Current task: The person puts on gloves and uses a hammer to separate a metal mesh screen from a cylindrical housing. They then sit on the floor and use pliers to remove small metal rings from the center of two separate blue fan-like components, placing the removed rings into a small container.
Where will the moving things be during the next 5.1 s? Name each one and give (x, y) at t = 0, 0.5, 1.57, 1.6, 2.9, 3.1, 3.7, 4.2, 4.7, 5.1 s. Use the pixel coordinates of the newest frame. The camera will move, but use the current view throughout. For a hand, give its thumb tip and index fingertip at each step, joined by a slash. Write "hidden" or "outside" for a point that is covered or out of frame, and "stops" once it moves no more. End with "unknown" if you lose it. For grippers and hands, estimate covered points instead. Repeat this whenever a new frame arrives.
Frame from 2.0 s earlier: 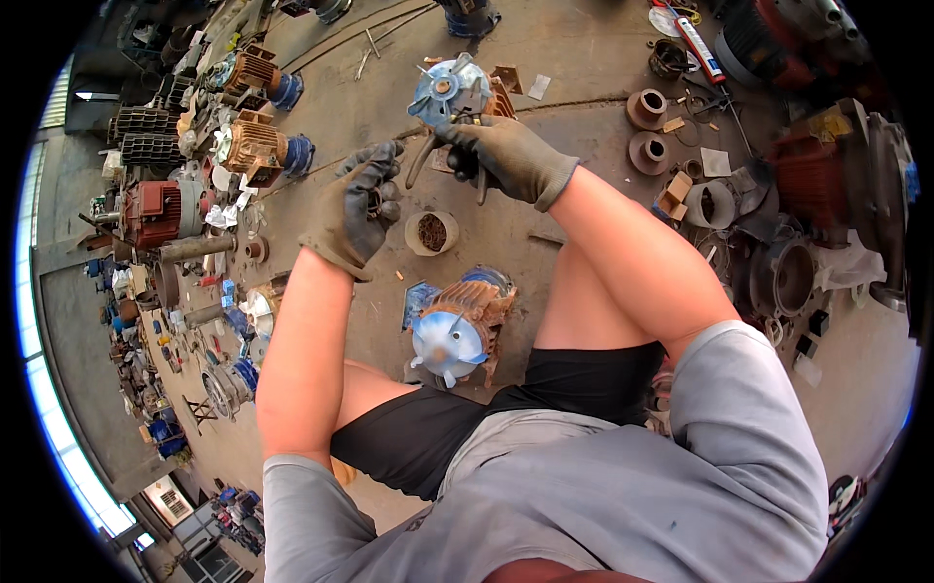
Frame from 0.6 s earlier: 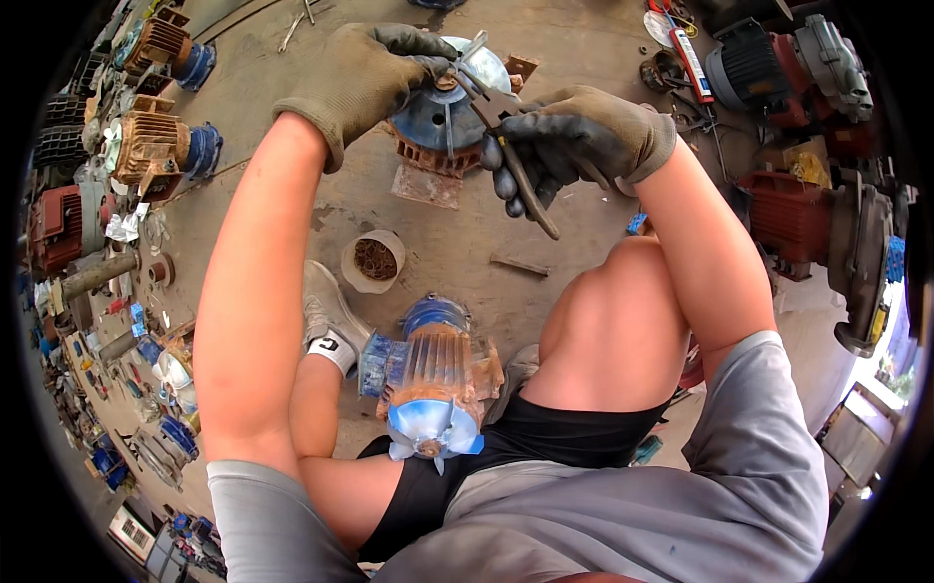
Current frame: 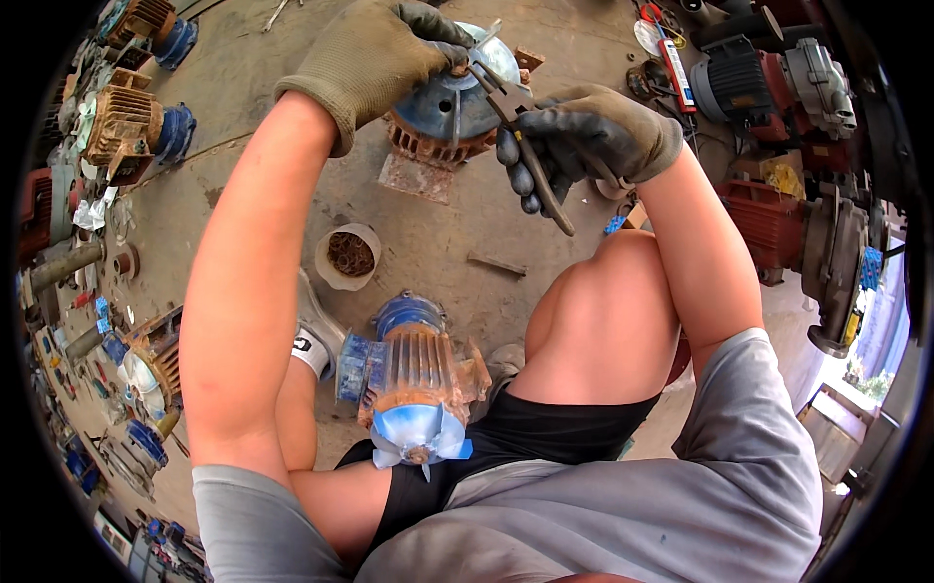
left hand: (460, 58)/(455, 46) (462, 58)/(455, 47) (464, 56)/(454, 51) (465, 56)/(455, 51) (430, 45)/(418, 62) (428, 46)/(420, 62) (425, 50)/(407, 62) (440, 54)/(422, 63) (413, 57)/(414, 67) (417, 45)/(412, 66)
right hand: (526, 115)/(507, 159) (524, 116)/(501, 161) (530, 111)/(494, 159) (534, 111)/(495, 157) (504, 102)/(499, 159) (507, 105)/(501, 163) (513, 110)/(486, 161) (515, 98)/(492, 148) (511, 101)/(507, 153) (506, 106)/(493, 153)

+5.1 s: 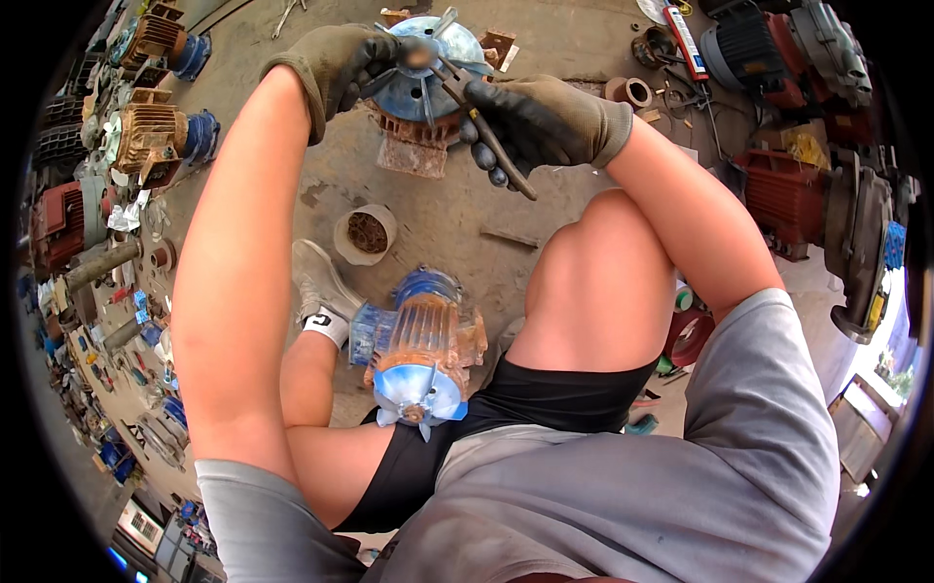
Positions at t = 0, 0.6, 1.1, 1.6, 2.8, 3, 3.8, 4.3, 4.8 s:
snap ring pliers: (474, 111) (470, 108) (471, 108) (471, 107) (492, 73) (477, 95) (469, 114) (466, 110) (492, 65)
left hand: (393, 41)/(390, 61) (416, 61)/(409, 40) (421, 56)/(416, 38) (418, 51)/(414, 41) (415, 55)/(412, 26) (426, 61)/(400, 42) (424, 61)/(406, 49) stops
right hand: (471, 86)/(465, 129) (472, 90)/(454, 119) (481, 91)/(456, 132) (482, 88)/(460, 128) (495, 84)/(481, 88) (487, 81)/(473, 88) (466, 87)/(468, 101) (469, 86)/(472, 106) (467, 35)/(496, 52)

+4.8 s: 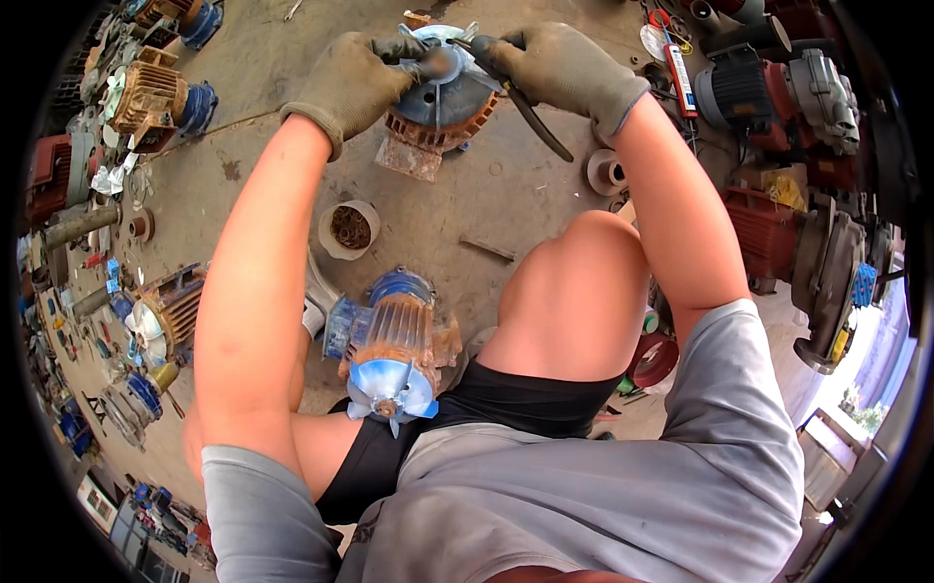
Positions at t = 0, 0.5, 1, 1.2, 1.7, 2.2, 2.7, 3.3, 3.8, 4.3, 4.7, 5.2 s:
snap ring pliers: (504, 82) (505, 79) (507, 81) (514, 89) (481, 121) (472, 124) (476, 122) (483, 122) (490, 92) (493, 78) stops
left hand: (446, 69)/(424, 59) (451, 68)/(423, 62) (448, 70)/(421, 60) (450, 67)/(423, 58) (425, 63)/(429, 52) (267, 13)/outside (85, 333)/(107, 251) (111, 366)/(99, 300) (110, 386)/(111, 325) unknown
right hand: (487, 50)/(509, 70) (480, 49)/(505, 65) (466, 51)/(510, 74) (475, 48)/(514, 72) (473, 83)/(488, 120) (465, 79)/(482, 120) (471, 86)/(493, 126) (474, 76)/(493, 122) (462, 42)/(497, 88) (446, 54)/(502, 77) (463, 34)/(505, 74) (468, 38)/(513, 76)

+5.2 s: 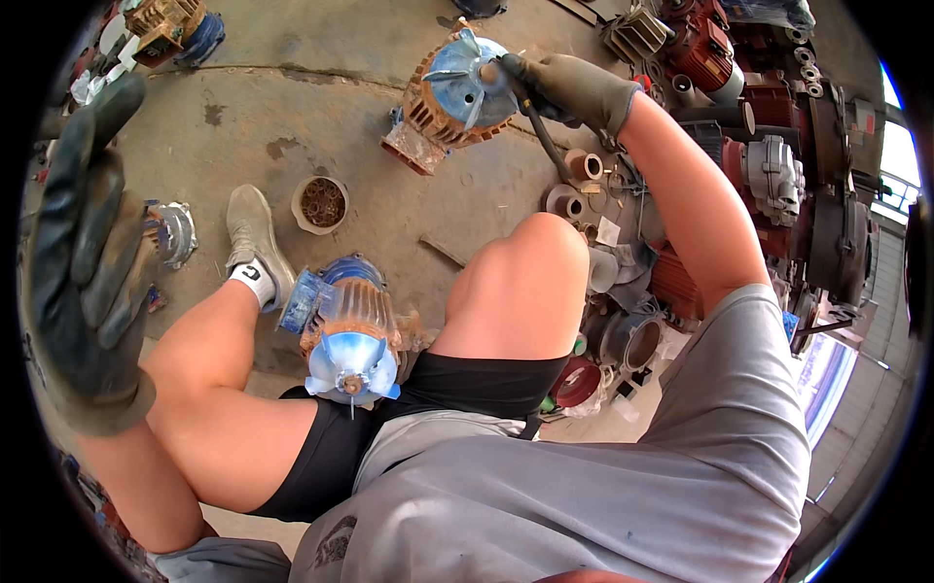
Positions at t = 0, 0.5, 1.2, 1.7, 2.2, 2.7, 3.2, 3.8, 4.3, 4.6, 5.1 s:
snap ring pliers: (525, 102) (515, 164) hidden hidden (447, 217) (315, 277) (301, 341) (310, 352) (326, 349) (332, 351) (294, 326)
bunch of rusty snap rings: hidden (283, 230) (247, 253) (196, 398) (244, 329) (260, 313) (242, 315) (253, 318) (255, 306) (259, 308) (248, 315)
left hand: (63, 153)/(116, 89) (301, 164)/(312, 202) (230, 171)/(253, 223) (139, 325)/(178, 380) (205, 282)/(249, 262) (221, 266)/(274, 252) (200, 282)/(260, 251) (214, 288)/(269, 266) (222, 286)/(274, 270) (223, 290)/(277, 273) (214, 287)/(261, 270)
right hand: (512, 61)/(535, 104) (547, 121)/(524, 141) (464, 181)/(458, 172) (477, 197)/(482, 193) (387, 211)/(394, 178) (292, 296)/(276, 255) (279, 357)/(258, 324) (263, 330)/(258, 295) (271, 283)/(280, 275) (275, 277)/(283, 272) (252, 327)/(248, 289)

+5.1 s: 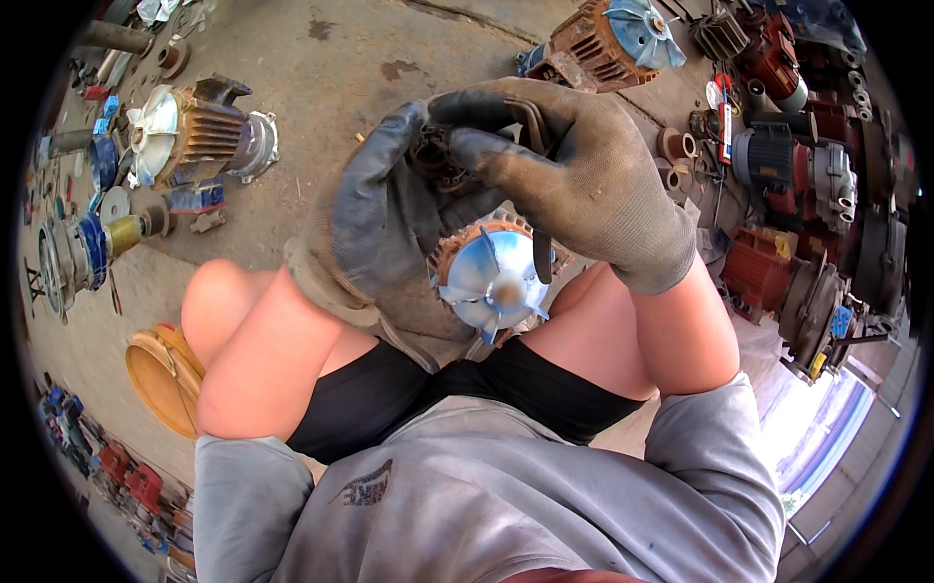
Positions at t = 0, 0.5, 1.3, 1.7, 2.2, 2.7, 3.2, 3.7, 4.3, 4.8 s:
snap ring pliers: (539, 160) (533, 118) (554, 185) (393, 172) (227, 189) (224, 154) (195, 136) (243, 136) (193, 111) (179, 98)
bunch of rusty snap rings: (439, 157) (441, 145) (429, 190) hidden hidden hidden hidden hidden hidden hidden
single rusty snap ring: hidden hidden (476, 126) hidden hidden hidden (146, 130) (146, 129) hidden hidden
left hand: (404, 110)/(480, 105) (392, 102)/(459, 87) (417, 122)/(472, 157) (282, 104)/(295, 88) (129, 157)/(132, 145) (144, 145)/(140, 129) (143, 154)/(136, 134) (136, 144)/(133, 126) (147, 130)/(141, 115) (150, 131)/(148, 109)
right hand: (479, 149)/(470, 113) (491, 143)/(502, 96) (509, 127)/(509, 113) (316, 70)/(320, 67) (177, 91)/(177, 110) (196, 118)/(201, 145) (179, 137)/(195, 146) (221, 141)/(248, 155) (178, 143)/(213, 139) (197, 101)/(200, 80)

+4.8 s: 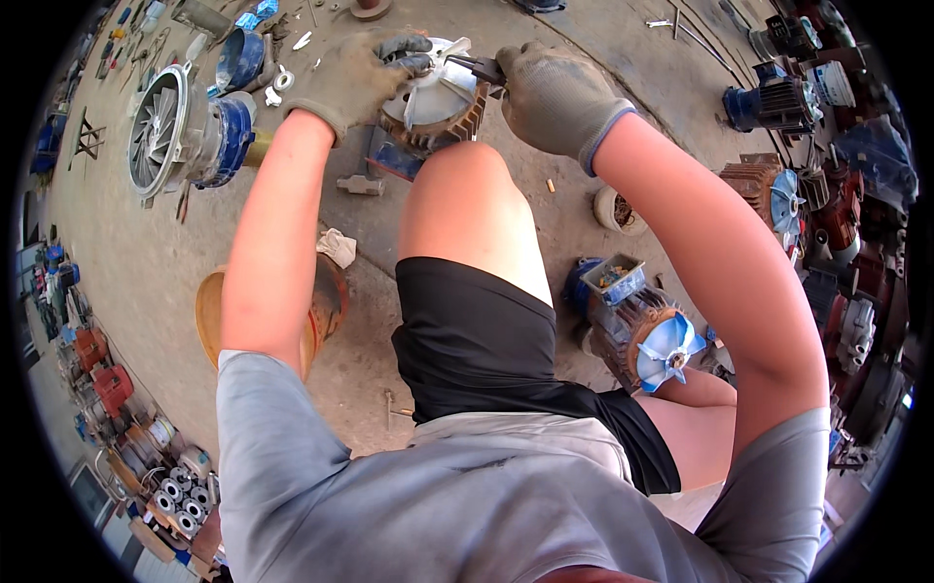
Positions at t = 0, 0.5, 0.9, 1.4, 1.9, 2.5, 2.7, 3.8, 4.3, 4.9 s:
snap ring pliers: (486, 69) (471, 69) (471, 68) (469, 67) stops
left hand: (415, 70)/(413, 44) (422, 78)/(417, 50) (421, 76)/(419, 47) (419, 72)/(415, 49) (411, 69)/(402, 44) (428, 75)/(404, 52) (425, 72)/(404, 44) (405, 65)/(405, 56) (389, 61)/(373, 74) (415, 61)/(378, 73)
right hand: (518, 91)/(514, 69) (506, 89)/(501, 64) (508, 86)/(500, 67) (510, 85)/(500, 65) (507, 67)/(498, 51) (510, 70)/(498, 55) (510, 72)/(497, 56) (509, 74)/(492, 55) (483, 64)/(490, 56) (497, 69)/(487, 57)

